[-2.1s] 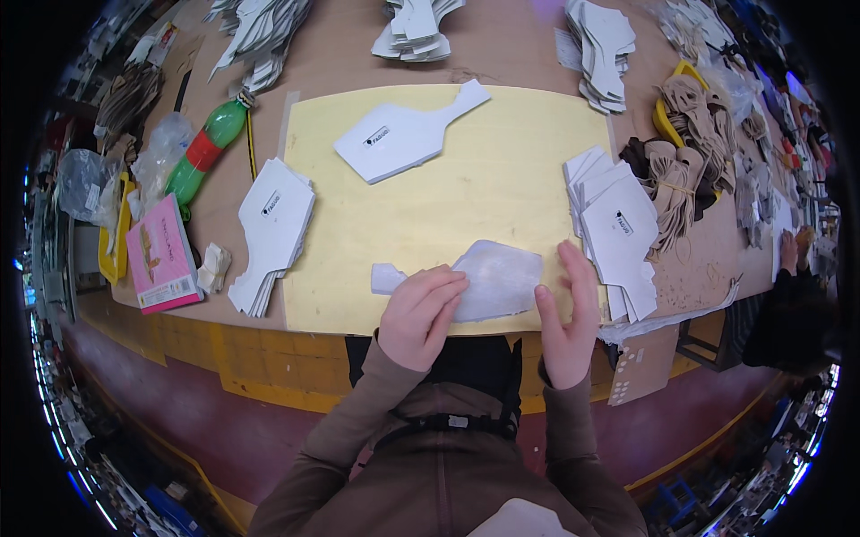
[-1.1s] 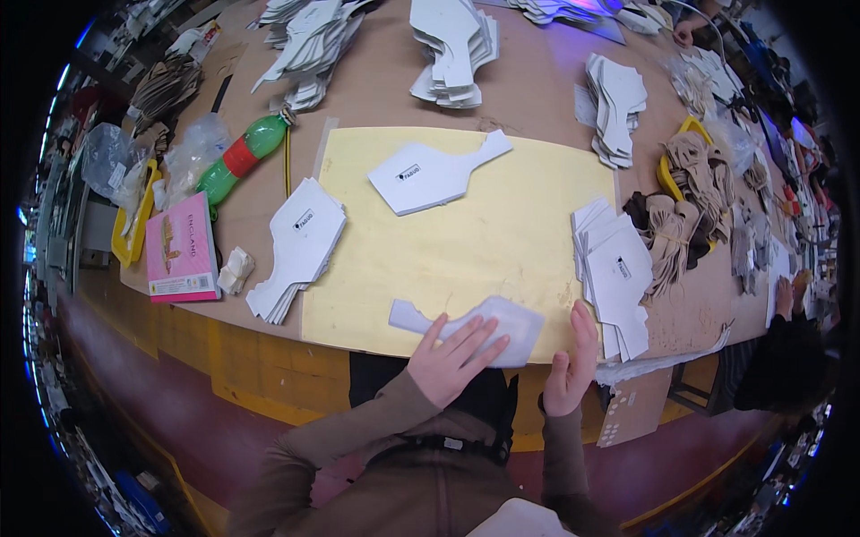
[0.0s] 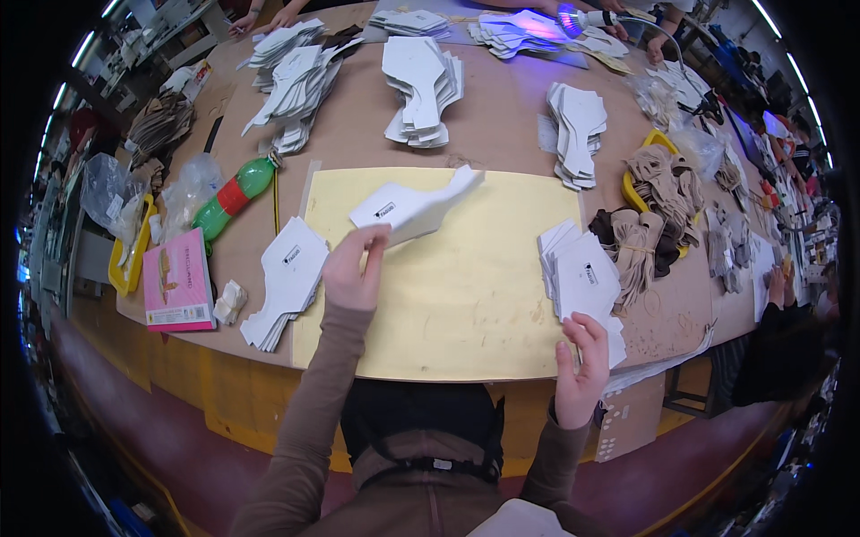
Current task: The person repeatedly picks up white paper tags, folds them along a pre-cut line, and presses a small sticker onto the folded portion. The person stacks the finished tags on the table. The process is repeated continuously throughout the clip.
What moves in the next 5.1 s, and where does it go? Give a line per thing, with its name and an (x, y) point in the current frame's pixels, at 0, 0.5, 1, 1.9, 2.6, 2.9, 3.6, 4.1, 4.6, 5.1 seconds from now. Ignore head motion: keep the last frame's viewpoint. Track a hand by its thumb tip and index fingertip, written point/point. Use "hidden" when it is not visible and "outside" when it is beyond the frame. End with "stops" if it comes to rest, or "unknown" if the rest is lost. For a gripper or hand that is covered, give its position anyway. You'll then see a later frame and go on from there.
white paddle-shaped tag: (418, 215) (455, 331) (454, 329) (472, 348) (476, 343) (472, 344) (473, 342) (473, 343) (469, 344) (463, 337)
small white FAGUO label: (385, 208) (385, 208) (444, 322) hidden hidden hidden hidden hidden hidden hidden
left hand: (381, 246)/(377, 225) (385, 330)/(375, 287) (425, 359)/(433, 338) (425, 371)/(438, 361) (439, 380)/(446, 365) (436, 377)/(443, 363) (413, 372)/(414, 363) (407, 372)/(410, 363) (405, 373)/(403, 365) (405, 367)/(399, 361)
right hand: (561, 346)/(567, 324) (529, 354)/(538, 328) (472, 361)/(465, 337) (444, 377)/(450, 361) (457, 374)/(461, 370) (454, 374)/(455, 373) (428, 373)/(429, 367) (426, 372)/(427, 369) (415, 372)/(417, 365) (420, 367)/(422, 364)

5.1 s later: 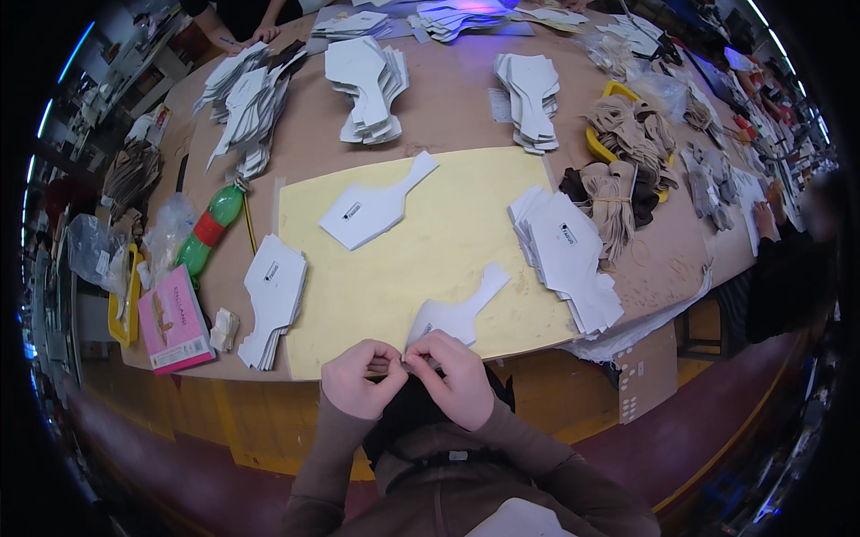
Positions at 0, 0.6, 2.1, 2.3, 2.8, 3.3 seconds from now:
white paddle-shaped tag: (449, 321) (449, 317) (443, 321) (442, 321) (406, 342) (459, 332)
left hand: (399, 361)/(392, 356) (411, 360)/(409, 353) (390, 361)/(391, 351) (386, 362)/(390, 354) (374, 350)/(374, 348) (418, 342)/(417, 342)
right hand: (413, 358)/(415, 355) (426, 353)/(428, 353) (405, 357)/(405, 355) (403, 360)/(404, 357) (422, 361)/(421, 360) (472, 356)/(473, 361)

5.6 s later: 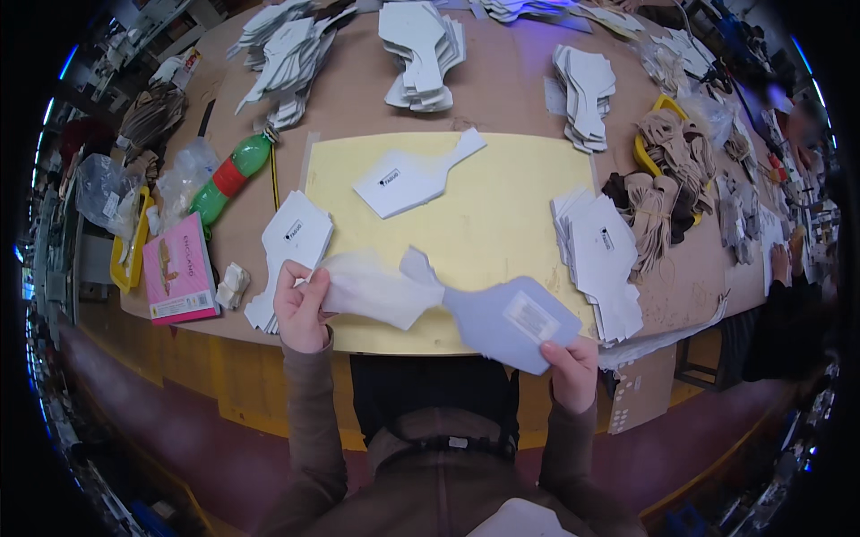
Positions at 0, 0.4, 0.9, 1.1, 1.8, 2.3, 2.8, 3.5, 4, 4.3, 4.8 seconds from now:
white paddle-shaped tag: (505, 320) (484, 297) (474, 306) (486, 305) (499, 321) (490, 327) (484, 326) (481, 317) (479, 319) (488, 288) (480, 288)
small white FAGUO label: (531, 317) (500, 298) (492, 315) (496, 322) hidden hidden hidden hidden hidden (482, 294) (478, 294)
left hand: (332, 271)/(320, 271) (382, 295)/(373, 271) (487, 360)/(491, 329) (479, 365)/(488, 339) (456, 362)/(464, 351) (448, 354)/(456, 344) (447, 345)/(462, 333) (447, 353)/(460, 337) (448, 348)/(457, 336) (455, 339)/(462, 319) (453, 333)/(455, 320)
right hand: (538, 341)/(524, 334) (507, 327)/(499, 313) (509, 330)/(496, 330) (503, 353)/(492, 341) (462, 377)/(461, 362) (460, 366)/(455, 352) (462, 360)/(457, 348) (463, 361)/(456, 347) (465, 358)/(461, 347) (477, 334)/(473, 331) (467, 336)/(474, 336)

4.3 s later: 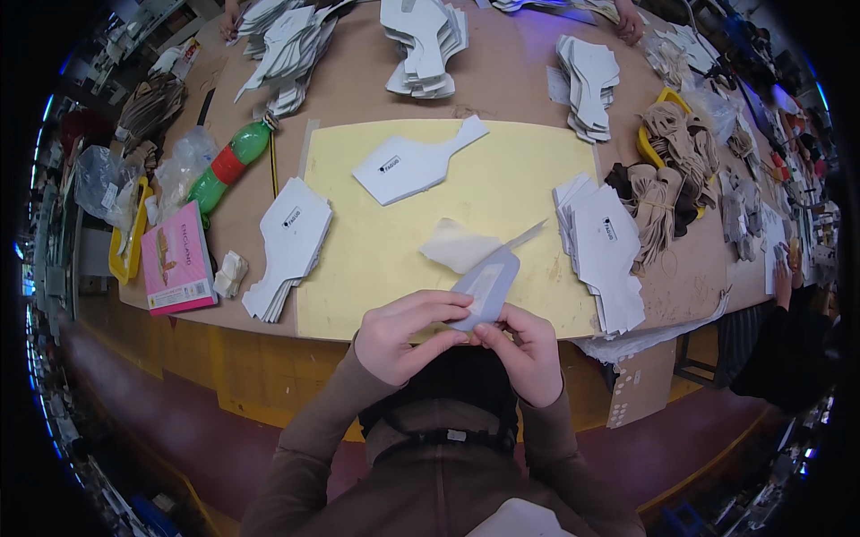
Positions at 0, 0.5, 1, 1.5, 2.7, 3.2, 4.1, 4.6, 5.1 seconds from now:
white paddle-shaped tag: (489, 282) (481, 282) (477, 282) (479, 290) (473, 283) (477, 288) (471, 294) (486, 352) (482, 383)
small white FAGUO label: (482, 287) (478, 287) (472, 289) (471, 295) (466, 290) (471, 295) (462, 301) (480, 329) (471, 338)
left hand: (454, 333)/(462, 313) (453, 327)/(455, 314) (446, 329)/(449, 317) (450, 326)/(452, 309) (448, 326)/(443, 320) (455, 332)/(459, 312) (452, 323)/(449, 288) (456, 336)/(466, 328) (450, 313)/(463, 315)
right hand: (477, 329)/(473, 325) (467, 330)/(474, 331) (464, 332)/(468, 331) (464, 334)/(462, 332) (464, 334)/(468, 330) (472, 340)/(470, 336) (470, 343)/(465, 340) (504, 324)/(484, 302) (511, 388)/(507, 381)

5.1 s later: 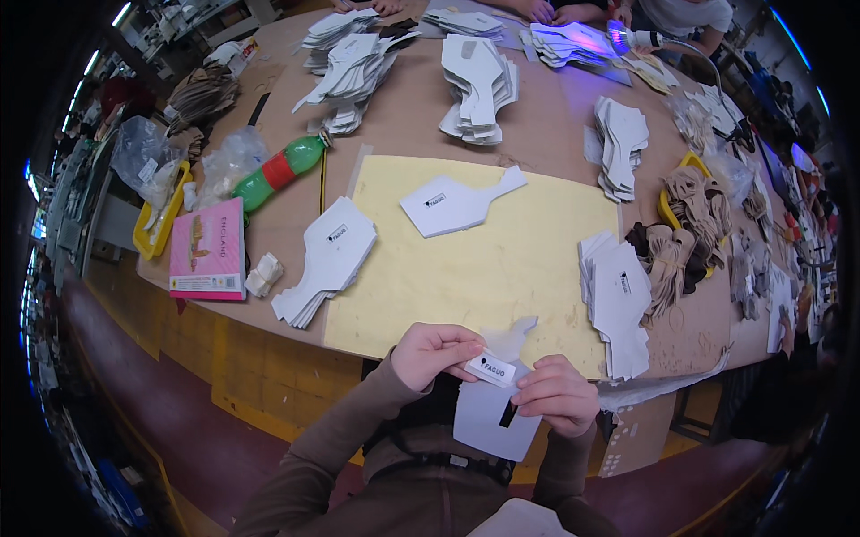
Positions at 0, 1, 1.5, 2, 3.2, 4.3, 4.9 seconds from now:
white paddle-shaped tag: (496, 409) (571, 403) (547, 377) (516, 359) (485, 338) stops
small white FAGUO label: (490, 368) (481, 308) stops
left hand: (474, 343)/(484, 348) (469, 331)/(473, 300) (488, 365)/(493, 319) (466, 342)/(464, 299) (450, 327)/(454, 318) (446, 331)/(460, 318) (449, 329)/(461, 317)
right hand: (521, 417)/(520, 410) (606, 370)/(601, 365) (572, 353)/(569, 340) (531, 330)/(526, 319) (515, 341)/(517, 330) (514, 346)/(509, 326) (514, 351)/(495, 322)

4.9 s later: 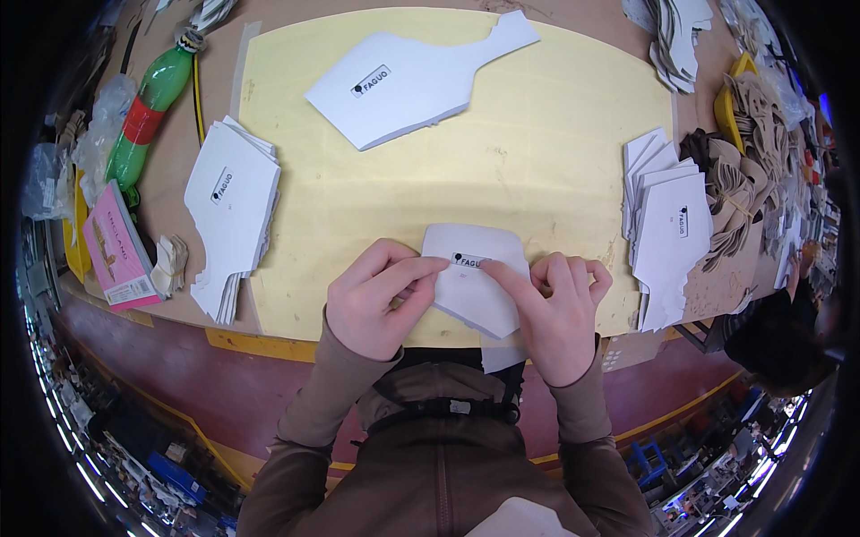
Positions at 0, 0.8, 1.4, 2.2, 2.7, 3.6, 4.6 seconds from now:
white paddle-shaped tag: (476, 277) (475, 276) (469, 274) (489, 289) (489, 282) (485, 283) (510, 246)
small white FAGUO label: (472, 260) (472, 260) (472, 260) (472, 260) (472, 260) (504, 267) hidden
left hand: (425, 280)/(441, 262) (424, 278)/(440, 260) (426, 270)/(433, 252) (453, 332)/(449, 315) (382, 350)/(382, 324) (442, 314)/(452, 293) (474, 298)/(485, 245)
right hand: (520, 298)/(492, 262) (501, 278)/(497, 253) (465, 266)/(458, 241) (468, 373)/(489, 305) (559, 295)/(591, 246) (527, 305)/(574, 222) (468, 317)/(482, 263)

